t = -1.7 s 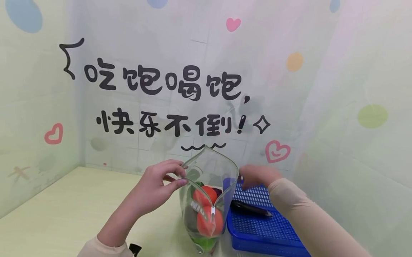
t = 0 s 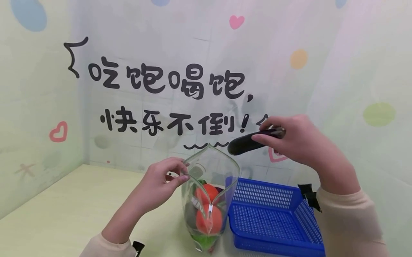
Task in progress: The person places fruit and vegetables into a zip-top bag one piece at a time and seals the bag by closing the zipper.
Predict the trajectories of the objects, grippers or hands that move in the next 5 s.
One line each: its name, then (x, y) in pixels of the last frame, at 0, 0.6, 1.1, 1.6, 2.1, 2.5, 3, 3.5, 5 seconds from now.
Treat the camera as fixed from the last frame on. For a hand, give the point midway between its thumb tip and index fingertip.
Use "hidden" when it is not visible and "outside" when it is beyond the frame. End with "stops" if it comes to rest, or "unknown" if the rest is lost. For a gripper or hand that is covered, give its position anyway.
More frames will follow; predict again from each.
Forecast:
clear zip-top bag: (208, 200) (206, 202) (206, 203) (206, 203) (206, 202) (204, 198) (196, 200) (196, 206) (193, 202)
dark purple eggplant: (254, 141) (206, 178) (200, 179) hidden hidden hidden hidden hidden (199, 190)
red tomato: (207, 195) (207, 195) (207, 195) (207, 195) (207, 195) (207, 195) (196, 197) hidden (201, 208)
left hand: (183, 177) (183, 178) (184, 177) (189, 172) (188, 175) (184, 174) (180, 171) (198, 190) (146, 154)
right hand: (250, 139) (198, 179) (192, 183) unknown

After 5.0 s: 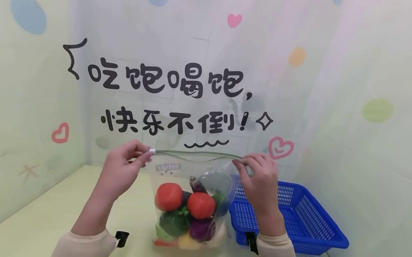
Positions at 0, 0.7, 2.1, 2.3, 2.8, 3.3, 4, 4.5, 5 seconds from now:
clear zip-top bag: (193, 200) (188, 209) (187, 203) (186, 204) (185, 212) (194, 212) (182, 215) (182, 212) (192, 219)
dark purple eggplant: (198, 188) hidden (190, 191) (189, 192) (189, 201) (193, 197) hidden hidden hidden
red tomato: (202, 206) hidden (192, 211) (191, 213) (192, 226) (197, 216) (190, 184) (192, 186) (205, 193)
left hand: (146, 154) (174, 184) (140, 156) (137, 155) (128, 153) (150, 159) (165, 169) (181, 201) (185, 213)
right hand: (230, 162) (176, 182) (236, 165) (236, 165) (248, 165) (236, 166) (224, 171) (181, 206) (191, 229)

